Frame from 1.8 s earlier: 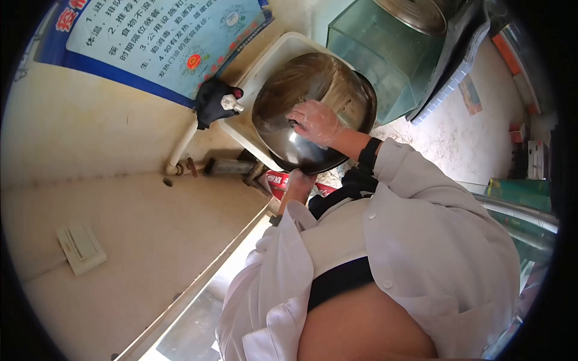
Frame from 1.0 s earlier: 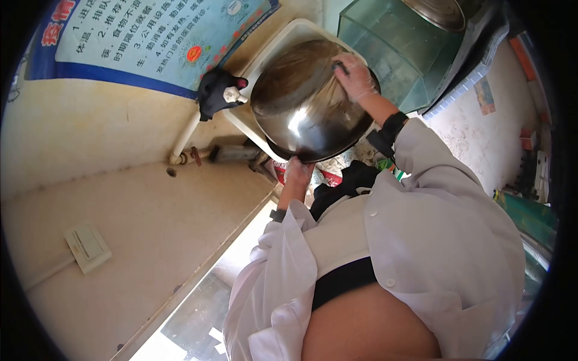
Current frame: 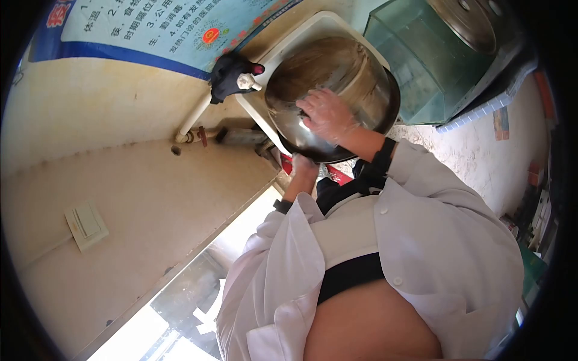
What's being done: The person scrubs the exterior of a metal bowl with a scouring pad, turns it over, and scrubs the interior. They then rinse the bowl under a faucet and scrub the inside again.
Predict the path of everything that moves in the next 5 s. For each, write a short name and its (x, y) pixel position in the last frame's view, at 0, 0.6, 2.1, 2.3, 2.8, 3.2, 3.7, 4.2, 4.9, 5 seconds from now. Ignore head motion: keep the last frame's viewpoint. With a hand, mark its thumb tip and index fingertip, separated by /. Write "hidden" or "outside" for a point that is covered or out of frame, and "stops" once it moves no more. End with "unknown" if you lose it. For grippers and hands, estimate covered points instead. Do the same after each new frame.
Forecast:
steel wool scouring pad: (305, 115) (311, 111) (285, 121) (326, 81) (288, 131) (269, 120) (294, 61) (329, 73) (308, 61) (292, 69)
left hand: (300, 143)/(307, 136) (318, 153)/(326, 145) (309, 146)/(314, 141) (308, 147)/(313, 142) (312, 146)/(316, 141) (311, 148)/(317, 145) (314, 151)/(320, 151) (297, 149)/(311, 153) stops
right hand: (308, 114)/(305, 100) (318, 112)/(307, 106) (296, 118)/(279, 108) (330, 80)/(318, 67) (300, 134)/(278, 123) (279, 120)/(261, 111) (299, 63)/(287, 54) (336, 74)/(322, 59) (313, 62)/(301, 52) (298, 70)/(284, 59)

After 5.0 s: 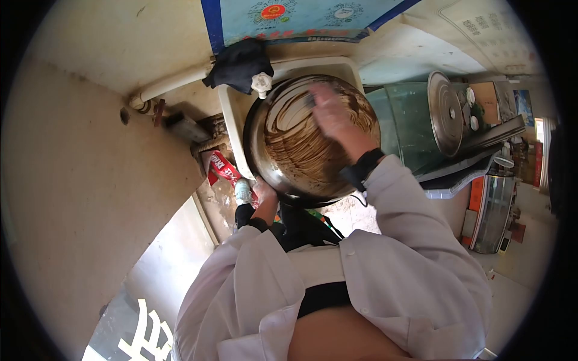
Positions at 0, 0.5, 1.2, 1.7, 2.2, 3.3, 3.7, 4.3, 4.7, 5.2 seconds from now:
steel wool scouring pad: (312, 100) (354, 108) (306, 113) (368, 104) (276, 145) (292, 107) (323, 143) (357, 133) stops
left hand: (257, 171)/(260, 179) (255, 174)/(264, 181) (253, 173)/(262, 177) (255, 172)/(266, 173) (257, 171)/(264, 172) (255, 170)/(264, 173) (265, 171)/(274, 165) (259, 95)/(262, 75) (272, 84)/(264, 71) (268, 85)/(263, 73)
right hand: (317, 104)/(311, 85) (361, 112)/(358, 95) (312, 119)/(304, 100) (370, 109)/(372, 92) (284, 152)/(273, 133) (303, 108)/(297, 93) (328, 146)/(322, 131) (354, 134)/(362, 121) stops

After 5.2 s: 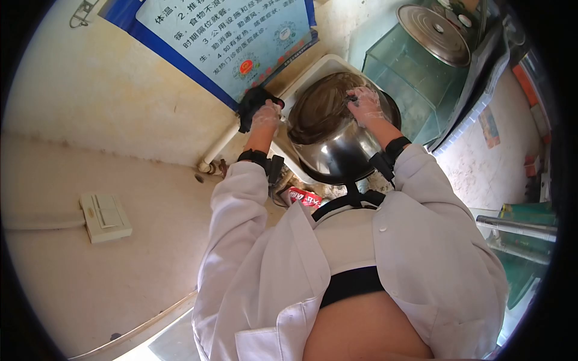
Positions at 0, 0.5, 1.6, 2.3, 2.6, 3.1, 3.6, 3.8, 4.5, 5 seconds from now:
steel wool scouring pad: (352, 99) (352, 99) (336, 104) (334, 109) (344, 110) (322, 113) (301, 116) (291, 140) (283, 131) (286, 132)
left hand: (276, 109)/(269, 105) (280, 109)/(273, 102) (284, 220)/(288, 222) (270, 203)/(272, 210) (273, 164)/(274, 168) (298, 138)/(295, 140) (312, 120)/(300, 109) (289, 131)/(289, 123) (275, 125)/(274, 121) (277, 119)/(282, 118)
right hand: (351, 101)/(351, 91) (350, 101)/(350, 92) (334, 104)/(330, 96) (330, 124)/(334, 123) (337, 127)/(340, 122) (324, 127)/(324, 124) (313, 116)/(310, 120) (322, 109)/(318, 106) (354, 110)/(353, 105) (366, 120)/(360, 112)

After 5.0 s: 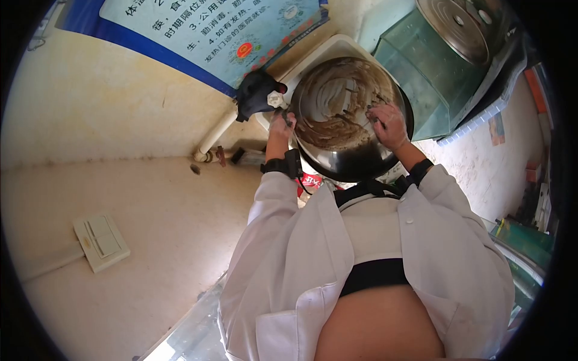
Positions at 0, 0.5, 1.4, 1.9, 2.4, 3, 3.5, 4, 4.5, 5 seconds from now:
left hand: (279, 105)/(284, 105) (275, 107)/(285, 108) (299, 140)/(299, 139) (308, 155)/(308, 155) (314, 170)/(316, 168) (361, 183)/(355, 181) (321, 176)/(316, 167) (348, 182)/(341, 177) (340, 178)/(332, 174) (347, 181)/(341, 176)
right hand: (379, 120)/(374, 111) (377, 118)/(373, 109) (376, 117)/(371, 108) (367, 113)/(362, 104) (367, 111)/(360, 102) (373, 64)/(369, 62) (351, 119)/(345, 111) (361, 96)/(355, 93) (350, 117)/(344, 105) (327, 109)/(325, 94)

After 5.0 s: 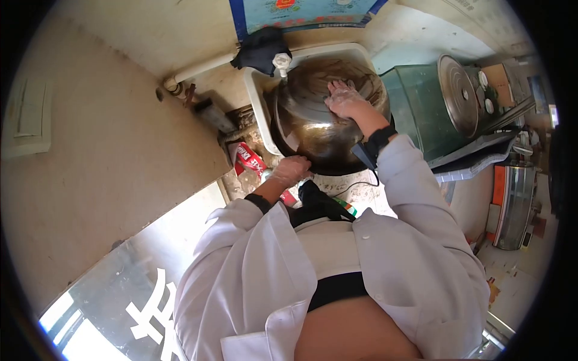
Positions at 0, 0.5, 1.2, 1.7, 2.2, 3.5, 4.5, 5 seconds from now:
large stainless steel bowl: (331, 116) (325, 114) (325, 113) (322, 113) (326, 103) (339, 103) (351, 105) (342, 97)
steel wool scouring pad: (268, 95) hidden hidden hidden hidden (298, 93) (298, 93) (285, 80)
left hand: (310, 172)/(305, 166) (311, 173)/(304, 165) (306, 171)/(302, 166) (290, 156)/(291, 153) (277, 90)/(277, 89) (293, 94)/(300, 85) (294, 106)/(300, 99) (280, 89)/(286, 84)
right hand: (326, 96)/(329, 83) (314, 99)/(309, 85) (291, 108)/(282, 95) (321, 116)/(309, 104) (357, 100)/(353, 90) stops

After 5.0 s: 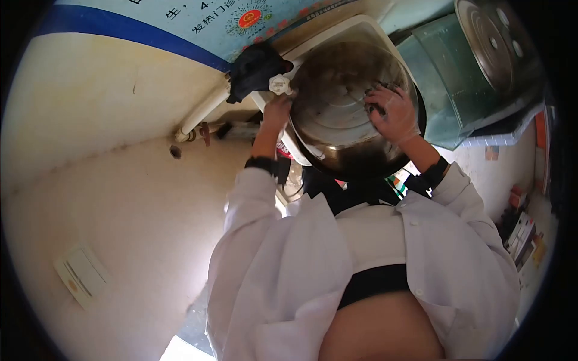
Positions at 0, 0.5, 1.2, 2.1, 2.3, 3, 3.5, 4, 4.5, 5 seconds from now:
steel wool scouring pad: (291, 95) (296, 92) (299, 113) (296, 96) (280, 112) hidden hidden hidden hidden hidden
left hand: (290, 105)/(294, 96) (292, 97)/(298, 91) (293, 121)/(298, 113) (296, 99)/(292, 84) (278, 111)/(273, 103) (303, 150)/(300, 154) (308, 153)/(309, 155) (324, 168)/(331, 180) (266, 130)/(277, 127) (249, 147)/(259, 142)
right hand: (375, 109)/(371, 98) (375, 108)/(369, 98) (376, 108)/(371, 99) (371, 104)/(378, 78) (356, 95)/(360, 70) (372, 114)/(372, 92) (376, 102)/(370, 87) (396, 60)/(375, 54) (330, 90)/(315, 96) (288, 84)/(287, 84)

